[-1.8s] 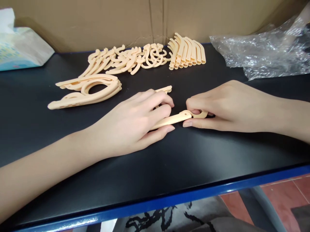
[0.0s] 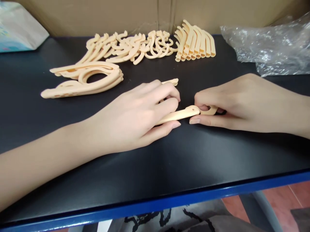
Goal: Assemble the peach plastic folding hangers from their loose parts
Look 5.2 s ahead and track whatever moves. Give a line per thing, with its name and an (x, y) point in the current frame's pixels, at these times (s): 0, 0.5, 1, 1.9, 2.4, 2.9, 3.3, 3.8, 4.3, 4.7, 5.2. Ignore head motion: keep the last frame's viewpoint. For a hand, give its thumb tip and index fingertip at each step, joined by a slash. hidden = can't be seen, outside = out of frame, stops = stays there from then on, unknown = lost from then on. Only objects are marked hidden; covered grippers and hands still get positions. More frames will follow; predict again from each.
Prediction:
peach plastic hanger hook: (208, 112) (208, 112) (208, 112) (208, 112) (209, 112) (209, 112) (209, 110) (210, 111) (212, 100) (214, 103) (216, 105)
right hand: (195, 120)/(217, 115) (195, 122)/(215, 115) (194, 121)/(214, 115) (194, 119)/(217, 114) (195, 120)/(217, 114) (195, 119)/(214, 114) (195, 119)/(216, 114) (197, 115)/(210, 114) (203, 101)/(213, 106) (205, 104)/(216, 109) (197, 114)/(218, 110)

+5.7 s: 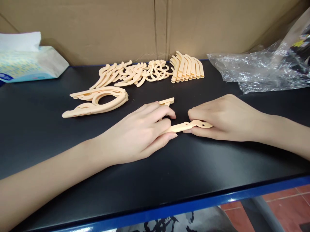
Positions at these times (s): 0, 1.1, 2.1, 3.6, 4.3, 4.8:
right hand: (188, 129)/(206, 127) (184, 142)/(197, 125) (186, 135)/(197, 125) (189, 133)/(202, 127) stops

